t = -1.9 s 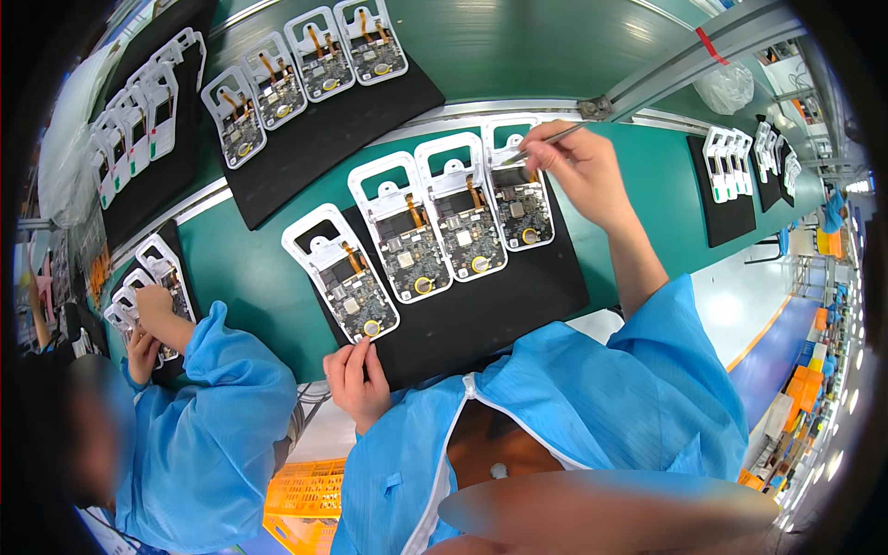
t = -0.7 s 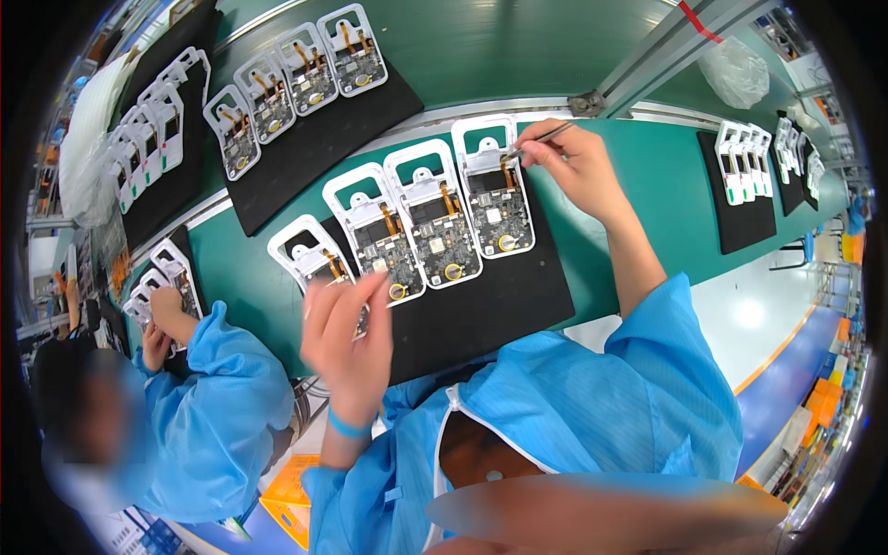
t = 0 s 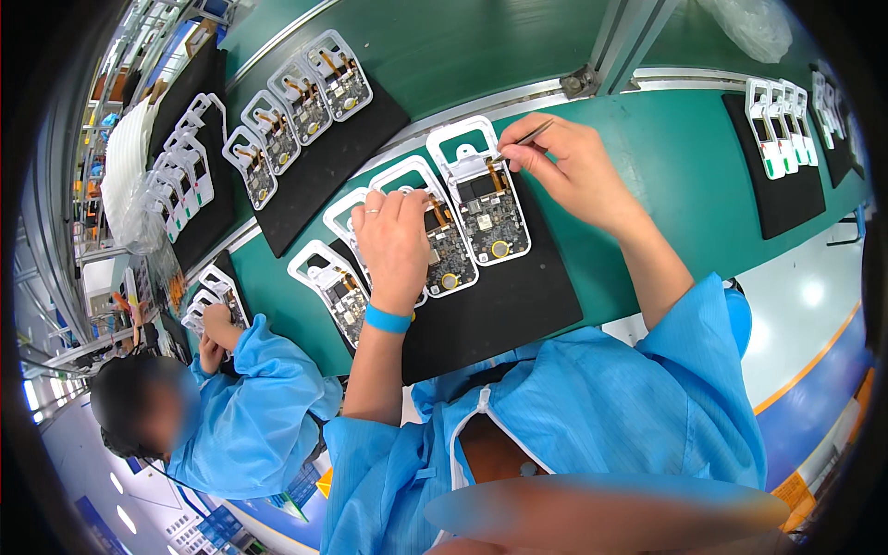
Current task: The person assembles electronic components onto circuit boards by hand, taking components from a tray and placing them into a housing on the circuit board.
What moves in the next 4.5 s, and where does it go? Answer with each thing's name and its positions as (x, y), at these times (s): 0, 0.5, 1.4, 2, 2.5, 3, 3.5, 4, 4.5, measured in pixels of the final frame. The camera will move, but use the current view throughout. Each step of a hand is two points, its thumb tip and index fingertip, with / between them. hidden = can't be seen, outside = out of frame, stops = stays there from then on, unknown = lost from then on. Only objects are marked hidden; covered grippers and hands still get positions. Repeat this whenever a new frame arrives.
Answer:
metal tweezers: (524, 140) (448, 194) (254, 341) (256, 329) (256, 329) (255, 328) (252, 321) stops
left hand: (427, 203)/(427, 196) (337, 440)/(335, 435) (273, 338)/(269, 340) (273, 335)/(269, 334) (275, 332)/(273, 333) (277, 338)/(273, 335) stops
right hand: (508, 151)/(506, 147) (431, 205)/(429, 206) (251, 349)/(256, 339) (257, 337)/(255, 331) (256, 336)/(256, 331) (254, 336)/(255, 330) (250, 329)/(254, 323) stops

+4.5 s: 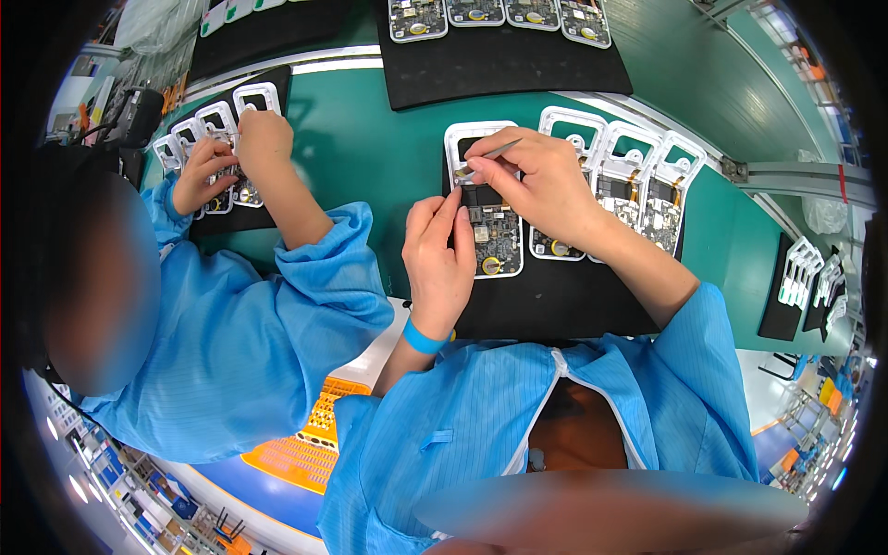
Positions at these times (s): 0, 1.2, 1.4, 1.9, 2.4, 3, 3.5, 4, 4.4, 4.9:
metal tweezers: (490, 155) (468, 147) (484, 193) (486, 186) hidden hidden (674, 184) (648, 180) (638, 172) (635, 170)
left hand: (461, 213)/(458, 191) (463, 216)/(459, 190) (462, 215)/(459, 190) (464, 215)/(461, 190) (481, 219)/(470, 189) (511, 238)/(488, 203) (594, 246)/(595, 226) (618, 205)/(623, 183) (610, 200)/(613, 174) (607, 203)/(606, 175)
right hand: (476, 167)/(474, 162) (474, 166)/(486, 155) (501, 207)/(512, 192) (502, 202)/(510, 191) (513, 221)/(510, 199) (533, 228)/(539, 208) (690, 198)/(690, 191) (654, 193)/(658, 187) (645, 186)/(653, 185) (649, 192)/(653, 184)

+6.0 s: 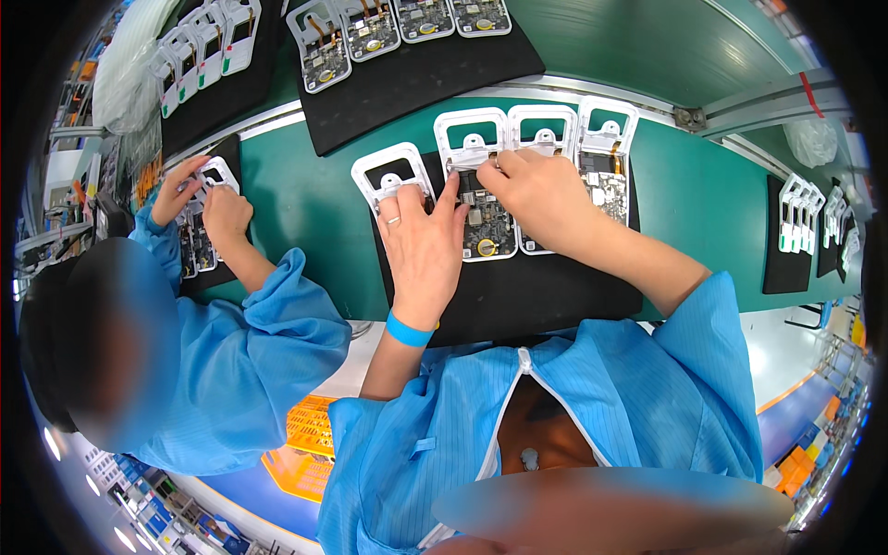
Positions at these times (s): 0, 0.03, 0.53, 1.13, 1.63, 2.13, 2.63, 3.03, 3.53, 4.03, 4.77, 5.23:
metal tweezers: (473, 165) (473, 167) hidden hidden (598, 157) (572, 157) (568, 153) (570, 154) hidden hidden (707, 180) (679, 165)
left hand: (458, 210)/(453, 178) (458, 210)/(454, 179) (467, 214)/(457, 187) (468, 213)/(462, 189) (509, 217)/(511, 184) (539, 203)/(545, 169) (536, 196)/(539, 161) (536, 196)/(539, 163) (538, 200)/(541, 167) (528, 195)/(543, 167) (560, 213)/(585, 183) (624, 207)/(645, 172)
right hand: (505, 188)/(498, 175) (505, 190)/(497, 175) (510, 193)/(500, 174) (512, 190)/(512, 176) (606, 164)/(610, 161) (583, 168)/(593, 164) (588, 175)/(586, 165) (590, 173)/(589, 161) (587, 182)/(585, 170) (589, 181)/(592, 172) (705, 188)/(707, 186) (685, 178)/(690, 173)

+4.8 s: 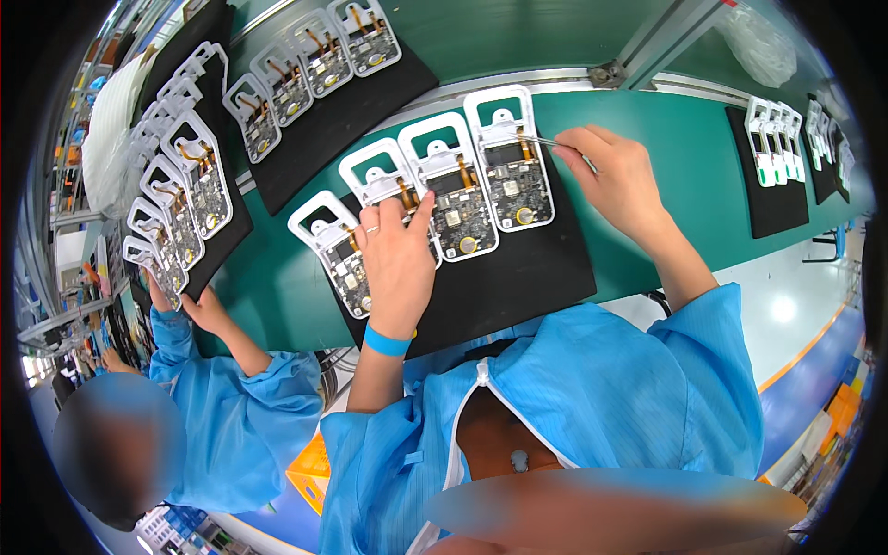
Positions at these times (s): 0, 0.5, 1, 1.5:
metal tweezers: (558, 144) (522, 141) (522, 138) (521, 132)
left hand: (412, 231)/(430, 196) (468, 206)/(485, 164) (484, 186)/(494, 148) (486, 176)/(494, 143)
right hand: (558, 154)/(561, 150) (535, 152)/(540, 144) (547, 155)/(542, 141) (547, 150)/(541, 137)

